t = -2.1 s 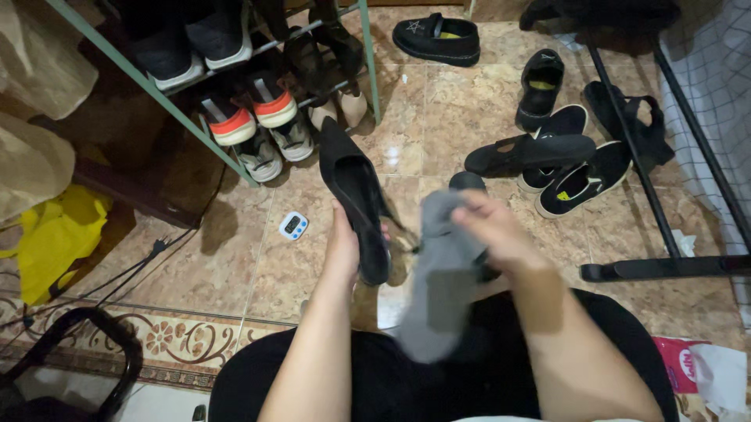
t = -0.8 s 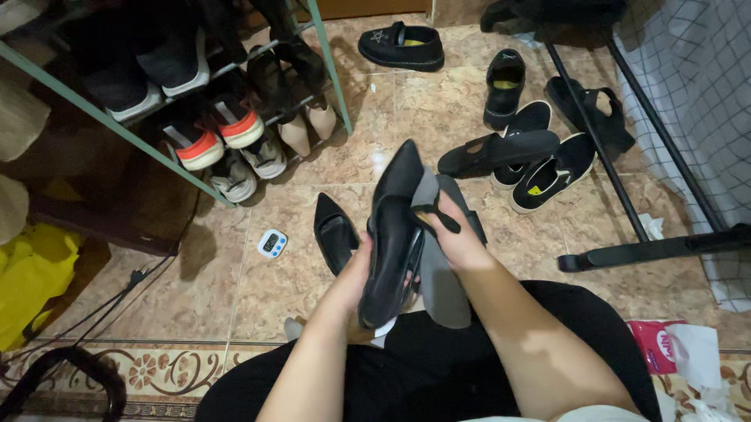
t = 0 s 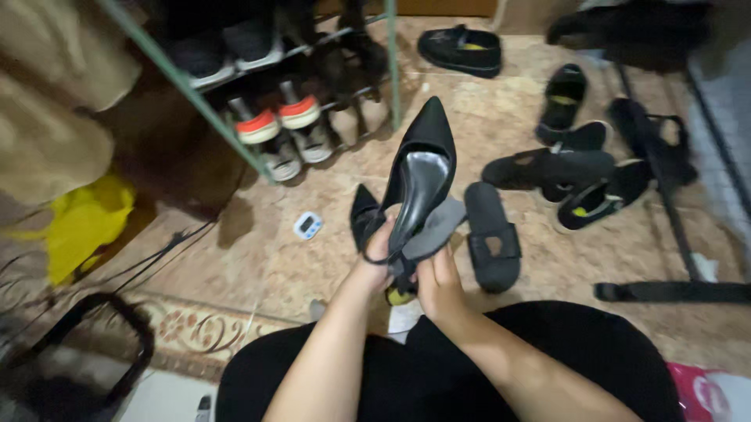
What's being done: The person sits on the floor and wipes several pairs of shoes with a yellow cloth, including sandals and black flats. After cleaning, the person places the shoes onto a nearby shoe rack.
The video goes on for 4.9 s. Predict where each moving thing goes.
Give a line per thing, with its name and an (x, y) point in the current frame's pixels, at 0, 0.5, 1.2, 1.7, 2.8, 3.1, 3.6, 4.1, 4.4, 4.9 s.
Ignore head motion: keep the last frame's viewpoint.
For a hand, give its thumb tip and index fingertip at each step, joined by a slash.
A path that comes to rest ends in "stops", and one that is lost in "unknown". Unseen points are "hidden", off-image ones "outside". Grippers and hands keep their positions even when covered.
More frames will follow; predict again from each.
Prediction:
yellow and grey cloth: (429, 234) (518, 211) (511, 215) (445, 214) (395, 238) (440, 286) (507, 265) stops
black pointed slingback shoe: (420, 182) (471, 228) (461, 232) hidden (396, 167) (352, 191) (410, 219) (408, 229) (414, 225) (400, 227)
black pointed slingback shoe: (366, 217) (366, 217) (366, 217) (366, 217) (366, 217) (366, 217) (366, 217) (366, 217) (360, 235) (361, 232)
left hand: (388, 218)/(417, 224) (427, 243)/(446, 270) (421, 243)/(442, 281) (433, 261)/(439, 262) (387, 214)/(409, 222) (351, 210)/(374, 216) (403, 229)/(408, 245) (396, 252)/(387, 254) (400, 291)/(390, 287) (395, 244)/(387, 248)
right hand: (423, 255)/(425, 227) (513, 206)/(508, 192) (510, 205)/(508, 181) (421, 271)/(407, 239) (386, 294)/(368, 276) (444, 247)/(441, 256) (422, 242)/(418, 248) (429, 257)/(426, 241) (439, 259)/(438, 238) (398, 302)/(404, 255)

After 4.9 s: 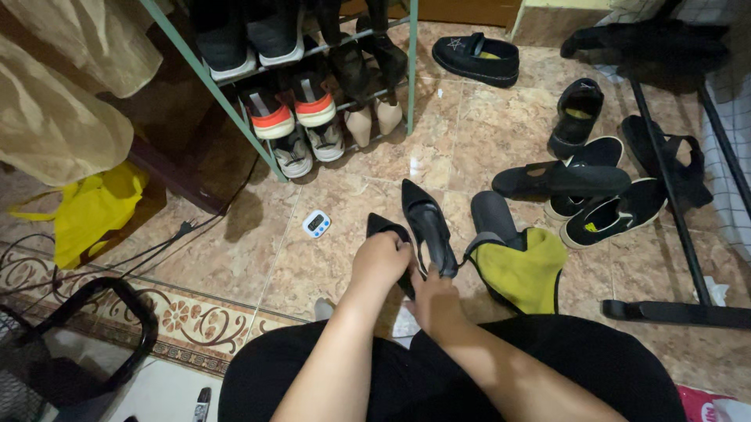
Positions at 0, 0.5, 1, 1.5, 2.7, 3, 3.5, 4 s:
black pointed slingback shoe: (428, 226) (428, 226) (428, 226) (428, 226) (428, 226) (428, 226) (428, 226) (440, 211)
black pointed slingback shoe: (387, 234) (380, 229) (423, 256) outside outside stops
left hand: (407, 247)/(398, 251) (404, 233)/(397, 238) (406, 227)/(393, 194) (367, 215)/(357, 193) (397, 219)/(403, 214) (395, 215)/(402, 240) (400, 237)/(399, 238) (395, 233)/(396, 235)
right hand: (405, 306)/(414, 258) (406, 286)/(410, 251) (452, 228)/(455, 210) outside outside (436, 208)/(454, 191) (428, 292)/(450, 270) (450, 245)/(451, 244)

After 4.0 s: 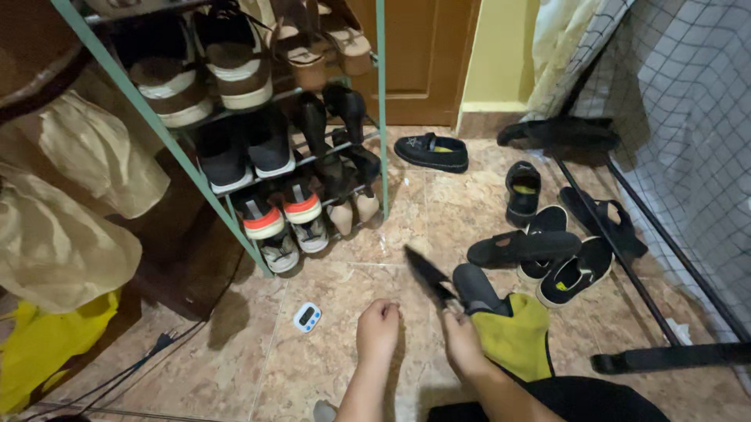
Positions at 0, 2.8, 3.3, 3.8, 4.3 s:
black pointed slingback shoe: (432, 279) outside outside outside outside
right hand: (444, 310)/(444, 309) outside outside outside (342, 60)/outside

